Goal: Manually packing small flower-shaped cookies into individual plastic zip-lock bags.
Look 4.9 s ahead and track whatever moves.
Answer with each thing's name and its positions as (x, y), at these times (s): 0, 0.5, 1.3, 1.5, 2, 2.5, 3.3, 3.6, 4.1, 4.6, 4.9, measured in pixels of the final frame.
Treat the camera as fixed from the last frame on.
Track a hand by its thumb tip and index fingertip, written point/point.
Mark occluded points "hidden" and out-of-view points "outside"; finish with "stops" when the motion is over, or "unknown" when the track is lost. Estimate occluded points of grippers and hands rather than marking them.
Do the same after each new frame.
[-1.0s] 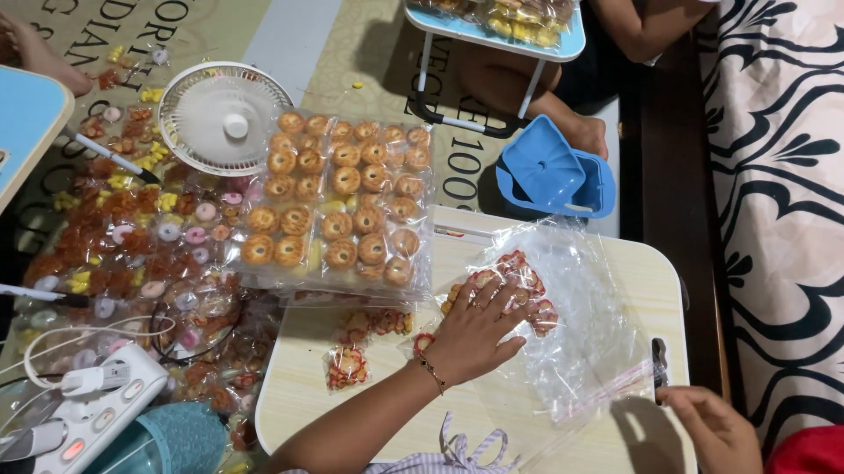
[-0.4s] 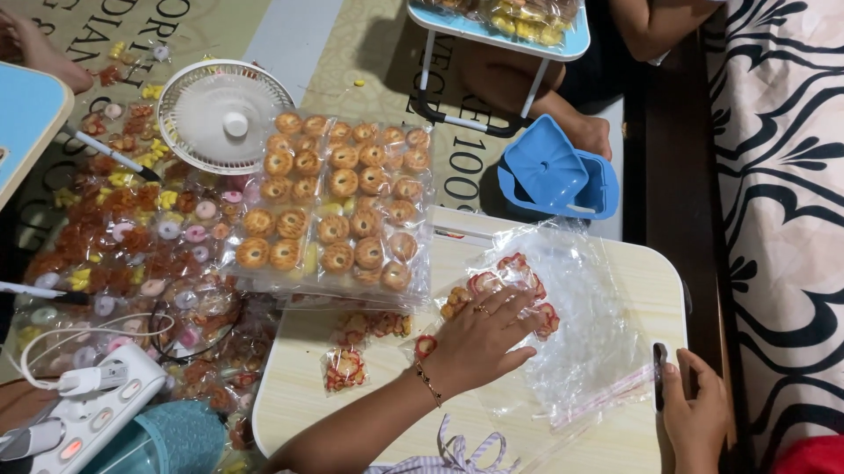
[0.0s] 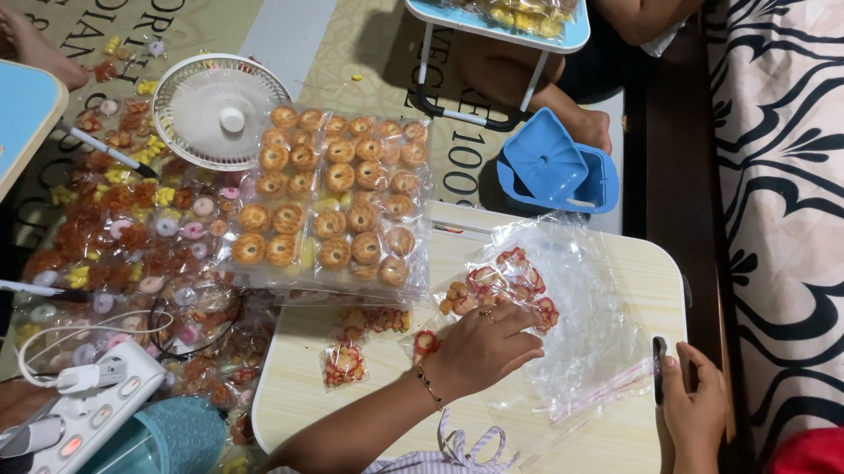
left hand: (539, 350)/(533, 347) (543, 357)/(536, 353) (501, 413)/(518, 392) (488, 411)/(505, 389) (483, 422)/(500, 396) (482, 427)/(497, 402) (546, 411)/(546, 349) (548, 404)/(553, 360) (560, 391)/(562, 332) (531, 336)/(531, 287) (531, 339)/(532, 289)
right hand: (670, 366)/(681, 353) (669, 362)/(680, 352) (669, 361)/(680, 347) (668, 360)/(679, 347) (669, 361)/(681, 347) (670, 360)/(683, 347) (662, 391)/(658, 380) (579, 433)/(569, 417) (530, 389)/(528, 344) (514, 368)/(531, 325) (512, 366)/(528, 325)

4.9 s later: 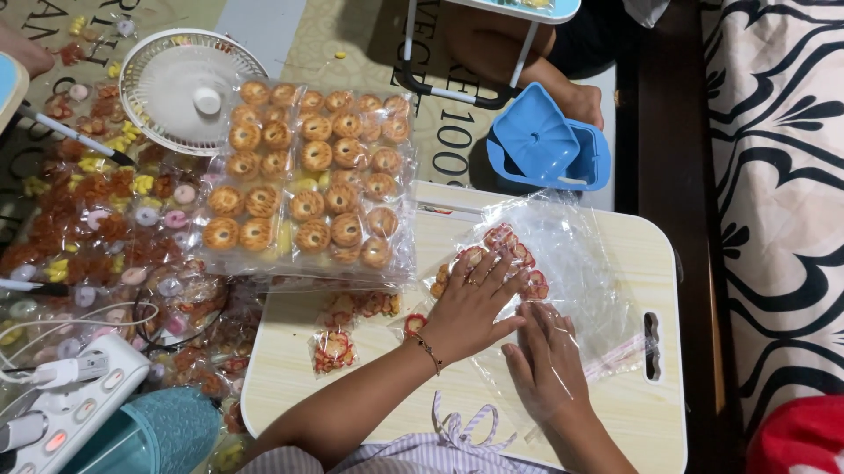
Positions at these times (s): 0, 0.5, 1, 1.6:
right hand: (505, 347)/(520, 306) (506, 346)/(524, 306) (505, 346)/(522, 305) (549, 400)/(548, 356)

